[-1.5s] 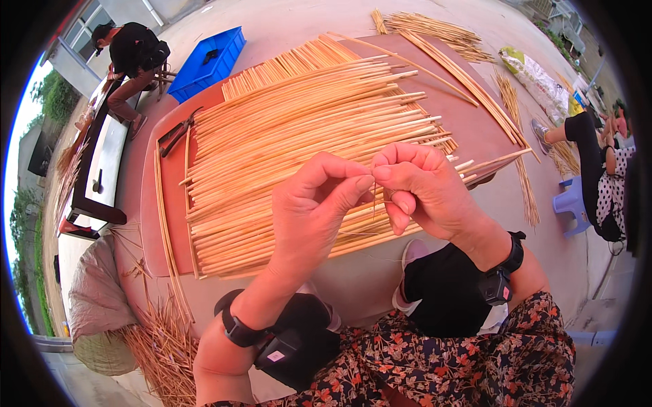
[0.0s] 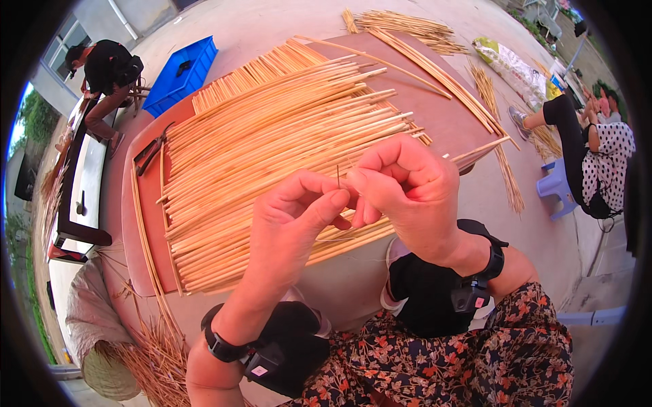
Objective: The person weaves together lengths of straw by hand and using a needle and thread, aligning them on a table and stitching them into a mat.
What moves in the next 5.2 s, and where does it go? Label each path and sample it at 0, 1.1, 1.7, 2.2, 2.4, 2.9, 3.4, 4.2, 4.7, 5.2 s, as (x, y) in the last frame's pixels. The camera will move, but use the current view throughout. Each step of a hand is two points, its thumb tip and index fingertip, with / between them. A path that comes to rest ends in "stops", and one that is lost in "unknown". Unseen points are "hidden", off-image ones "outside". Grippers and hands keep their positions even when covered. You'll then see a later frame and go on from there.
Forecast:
thin metal sewing needle: (338, 178) (335, 181) (336, 183) (337, 185) (337, 186) (339, 186) (337, 184) (337, 184) (325, 179) (319, 178)
fine pale sewing thread: hidden (371, 254) (371, 254) (372, 254) (371, 254) (372, 254) (370, 254) (370, 255) (368, 254) (350, 217)
left hand: (340, 193)/(344, 188) (337, 195)/(338, 190) (335, 196)/(337, 188) (335, 198)/(337, 188) (333, 198)/(337, 188) (334, 198)/(338, 189) (334, 199)/(336, 189) (333, 198)/(335, 188) (328, 190)/(326, 181) (326, 198)/(328, 183)
right hand: (360, 174)/(361, 176) (351, 189)/(360, 194) (351, 192)/(357, 195) (349, 191)/(357, 194) (349, 191)/(358, 194) (350, 191)/(356, 194) (349, 190)/(356, 192) (349, 192)/(355, 195) (350, 184)/(352, 191) (346, 194)/(343, 206)

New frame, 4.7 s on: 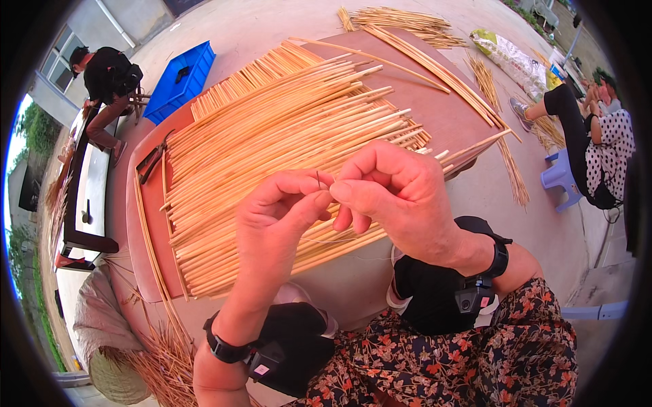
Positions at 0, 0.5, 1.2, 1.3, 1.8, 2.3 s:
fine pale sewing thread: (363, 256) (344, 220) hidden hidden hidden hidden
left hand: (322, 194)/(320, 184) (320, 201)/(321, 186) (333, 202)/(335, 192) (335, 203)/(336, 194) stops
right hand: (342, 187)/(345, 194) (338, 197)/(337, 209) (351, 187)/(356, 192) (351, 187)/(355, 189) (349, 190)/(353, 194) (348, 191)/(354, 194)

